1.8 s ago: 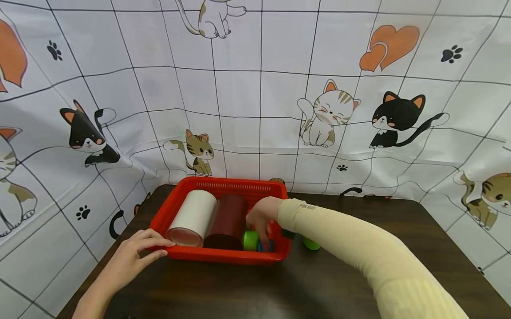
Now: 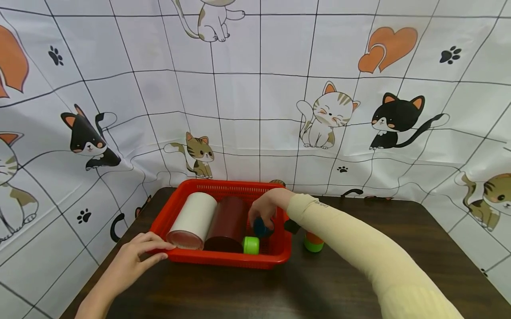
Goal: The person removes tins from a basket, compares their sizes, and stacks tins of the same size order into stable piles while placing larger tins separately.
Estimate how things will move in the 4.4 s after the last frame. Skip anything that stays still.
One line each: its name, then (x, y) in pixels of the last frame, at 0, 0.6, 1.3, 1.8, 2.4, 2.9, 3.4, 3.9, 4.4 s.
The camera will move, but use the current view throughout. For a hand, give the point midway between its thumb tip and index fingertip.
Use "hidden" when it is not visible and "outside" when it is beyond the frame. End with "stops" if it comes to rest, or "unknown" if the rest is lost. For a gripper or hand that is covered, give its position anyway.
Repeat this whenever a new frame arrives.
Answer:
small blue tin: (263, 227) (259, 218) (272, 200) (291, 193) (312, 196) (317, 199) (320, 207) (322, 212) (320, 214)
right hand: (258, 228) (256, 217) (268, 199) (287, 191) (307, 194) (313, 198) (316, 204) (317, 209) (317, 210)

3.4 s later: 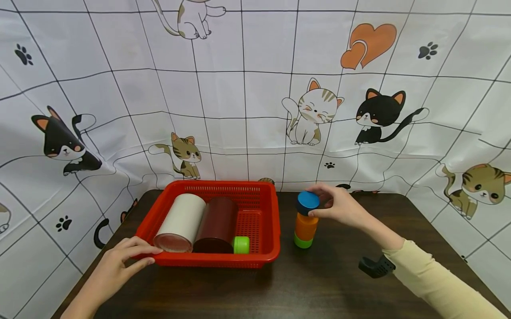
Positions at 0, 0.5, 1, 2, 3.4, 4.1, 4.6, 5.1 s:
right hand: (304, 201) (305, 206) (305, 207) (305, 208) (254, 212) (243, 237) (242, 234) (241, 234)

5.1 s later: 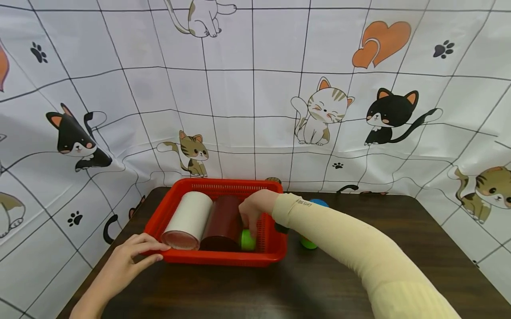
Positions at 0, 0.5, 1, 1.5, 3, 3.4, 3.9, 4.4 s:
small lime green tin: (248, 240) (251, 240) (253, 243) (255, 243) (254, 228) (253, 217) (256, 211) (259, 198)
right hand: (248, 233) (252, 234) (251, 235) (253, 243) (250, 227) (251, 216) (252, 213) (256, 200)

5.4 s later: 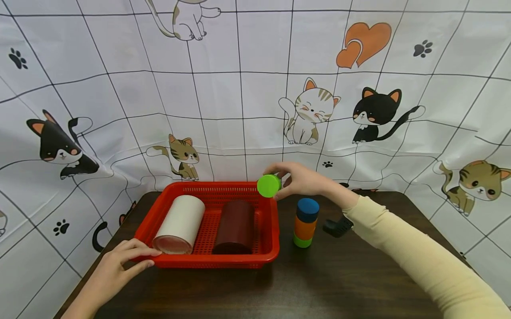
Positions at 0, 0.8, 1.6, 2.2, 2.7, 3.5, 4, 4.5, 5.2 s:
small lime green tin: (269, 185) (287, 181) (306, 188) (306, 195) stops
right hand: (265, 187) (284, 180) (303, 186) (305, 193) (306, 194) (307, 195) (305, 181) (282, 174) (238, 201)

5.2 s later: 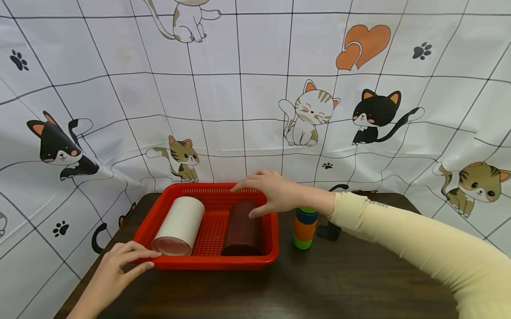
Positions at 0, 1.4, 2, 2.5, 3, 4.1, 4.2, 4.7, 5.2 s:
large dark red tin: (243, 229) (243, 229) (230, 233) (226, 232) (225, 233) (223, 234) (223, 234) (228, 230) (221, 222)
right hand: (238, 203) (234, 237) (228, 244) (223, 244) (217, 247) (215, 245) (215, 245) (212, 231) (212, 217)

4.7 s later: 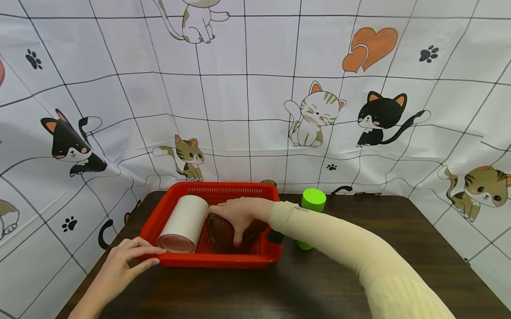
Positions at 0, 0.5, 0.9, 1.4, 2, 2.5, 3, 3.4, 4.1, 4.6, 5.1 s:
large dark red tin: (235, 228) (231, 221) (229, 209) (235, 187) (249, 163) (284, 144) (326, 139) (344, 157) (353, 196) (354, 215) (352, 225)
right hand: (217, 230) (217, 215) (220, 200) (232, 175) (249, 149) (286, 129) (328, 127) (345, 144) (356, 184) (355, 201) (355, 211)

